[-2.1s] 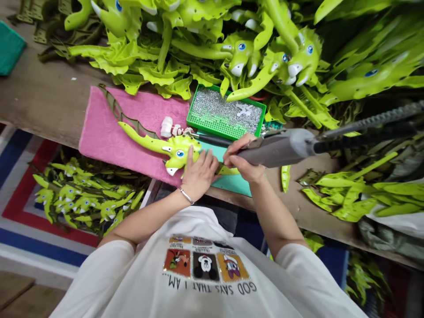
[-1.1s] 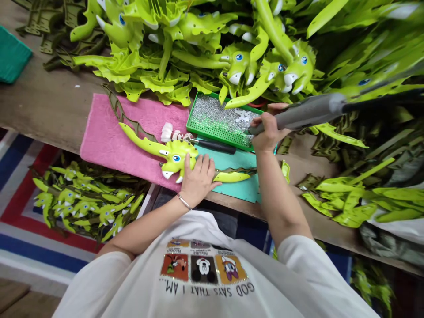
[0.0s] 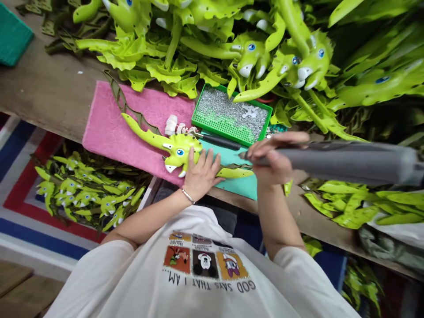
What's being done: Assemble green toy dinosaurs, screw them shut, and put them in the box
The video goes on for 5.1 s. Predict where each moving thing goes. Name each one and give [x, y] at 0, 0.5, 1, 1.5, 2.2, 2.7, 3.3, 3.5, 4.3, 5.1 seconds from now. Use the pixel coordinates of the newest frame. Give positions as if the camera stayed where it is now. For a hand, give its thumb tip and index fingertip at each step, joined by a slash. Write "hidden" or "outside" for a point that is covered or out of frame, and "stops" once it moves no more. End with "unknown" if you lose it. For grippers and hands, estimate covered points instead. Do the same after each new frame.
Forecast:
grey electric screwdriver: [331, 163] [300, 114] [357, 146] [320, 181] [311, 135] [309, 117] [284, 111] [270, 108] stops
assembled green dinosaur toy with two limbs: [182, 152] [181, 151] [181, 152] [181, 152] [178, 156] [154, 169] [140, 181] [140, 182] [146, 184] [138, 198]
hammer with cloth-wrapped head: [199, 135] [199, 135] [199, 135] [199, 135] [199, 135] [199, 135] [199, 135] [201, 139] [169, 168] [194, 152]
left hand: [222, 177]/[219, 155] [224, 177]/[218, 154] [224, 175]/[239, 164] [227, 173]/[238, 163] [188, 158]/[202, 139] [137, 169]/[140, 145] [135, 194]/[121, 176] [137, 195]/[122, 175] [141, 201]/[130, 181] [126, 218]/[121, 193]
right hand: [265, 150]/[272, 140] [269, 107]/[269, 110] [293, 136]/[298, 128] [268, 168]/[267, 169] [268, 135]/[276, 127] [262, 125]/[281, 119] [234, 150]/[244, 141] [206, 147]/[201, 138] [172, 178]/[155, 168] [190, 159]/[186, 143]

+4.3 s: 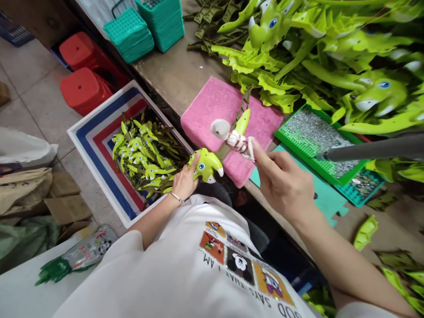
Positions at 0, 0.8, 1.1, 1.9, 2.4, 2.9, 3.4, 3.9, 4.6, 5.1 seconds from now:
assembled green dinosaur toy with two limbs: [207, 165] [197, 172] [194, 171] [191, 179] [189, 178] [207, 144] [269, 141] [265, 148] [246, 152] hidden
hammer with cloth-wrapped head: [258, 157] [280, 155] [274, 142] [270, 167] [275, 155] [272, 149] stops
left hand: [196, 176]/[196, 156] [182, 183]/[188, 162] [183, 181]/[184, 158] [179, 188]/[179, 166] [188, 189]/[183, 166] [221, 159]/[220, 163] [274, 167]/[279, 163] [263, 174]/[278, 167] [257, 172]/[254, 178] unknown
right hand: [255, 167]/[242, 152] [273, 159]/[272, 144] [270, 143]/[269, 127] [266, 167]/[258, 151] [273, 153]/[272, 140] [343, 166]/[330, 160] [349, 146]/[346, 147] [357, 153]/[357, 155] [259, 174]/[264, 175] [248, 174]/[252, 185]

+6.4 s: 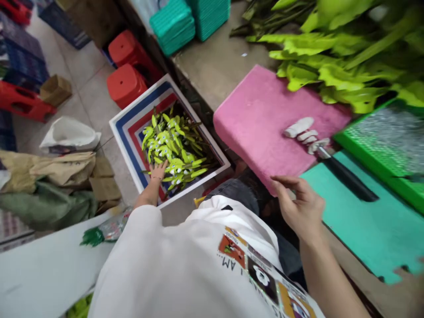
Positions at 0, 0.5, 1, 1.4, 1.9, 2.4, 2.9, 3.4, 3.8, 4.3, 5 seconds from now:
green dinosaur half shell with olive limb: outside outside hidden hidden [377, 228] [370, 220] [385, 226] [384, 228] [372, 219] [377, 221] [392, 226]
left hand: [175, 165]/[172, 160] [207, 115]/[204, 106] outside unknown
right hand: [277, 182]/[277, 179] [307, 190]/[300, 187] [383, 237]/[368, 228] outside outside outside outside outside [372, 238]/[398, 241] [400, 249]/[414, 249] [369, 239]/[394, 233]

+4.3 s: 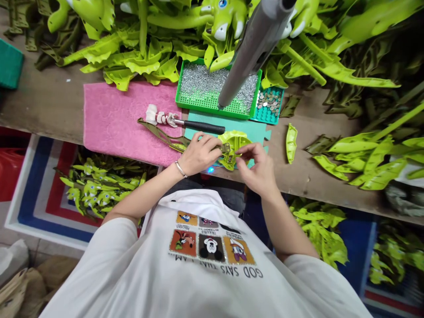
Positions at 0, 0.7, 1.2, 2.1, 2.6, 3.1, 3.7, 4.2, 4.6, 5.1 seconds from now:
left hand: [220, 154]/[218, 155] [227, 154]/[223, 157] [227, 155]/[223, 157] [220, 164]/[227, 160] [216, 163]/[229, 163] [217, 166]/[232, 163] [217, 169]/[228, 168] [218, 174]/[227, 168] [218, 178]/[228, 170] [219, 177]/[230, 166]
right hand: [236, 159]/[239, 154] [229, 163]/[232, 151] [230, 160]/[233, 154] [231, 161]/[232, 154] [238, 171]/[234, 170] [233, 172]/[236, 169] [239, 170]/[239, 171] [235, 166]/[243, 169] stops

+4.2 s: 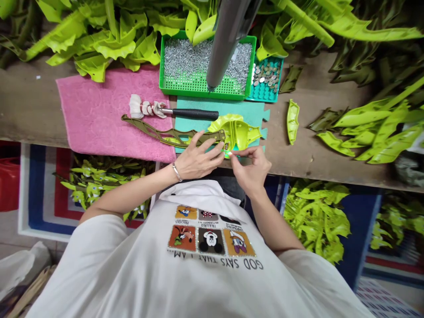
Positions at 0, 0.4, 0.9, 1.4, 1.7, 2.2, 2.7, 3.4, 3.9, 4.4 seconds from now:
green dinosaur face shell with blue eye: hidden hidden hidden hidden hidden hidden [40, 34] [40, 34] [39, 41] [26, 53]
left hand: [215, 164]/[224, 157] [215, 168]/[225, 159] [216, 167]/[227, 154] [218, 164]/[226, 154] [217, 165]/[225, 155] [210, 163]/[222, 157] [81, 34]/[73, 28] [58, 53]/[41, 28] [66, 73]/[28, 26] [19, 85]/outside

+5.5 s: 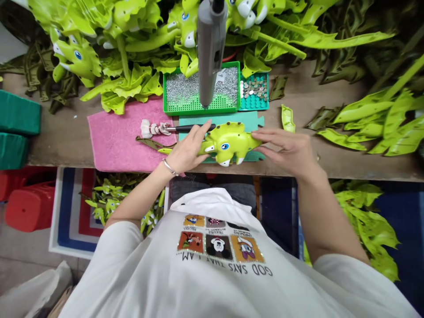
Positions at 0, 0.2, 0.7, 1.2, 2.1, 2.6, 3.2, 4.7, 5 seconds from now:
green dinosaur half shell with olive limb: [222, 148] [225, 147] [225, 146] [223, 146] [221, 142] [217, 133] [227, 142] [221, 154] [211, 151]
green dinosaur face shell with blue eye: [229, 143] [233, 142] [232, 141] [231, 140] [228, 137] [222, 133] [223, 142] [227, 152] [224, 149]
left hand: [207, 154]/[212, 123] [214, 155]/[213, 128] [211, 154]/[212, 131] [212, 154]/[210, 144] [205, 154]/[209, 138] [194, 145]/[192, 130] [171, 153]/[173, 145] [214, 161]/[208, 143] [204, 156]/[200, 136]
right hand: [255, 147]/[249, 138] [258, 145]/[254, 136] [254, 144]/[250, 137] [254, 142]/[248, 137] [236, 156]/[237, 141] [228, 141]/[224, 133] [177, 154]/[175, 153] [248, 129]/[254, 149] [254, 120]/[254, 132]

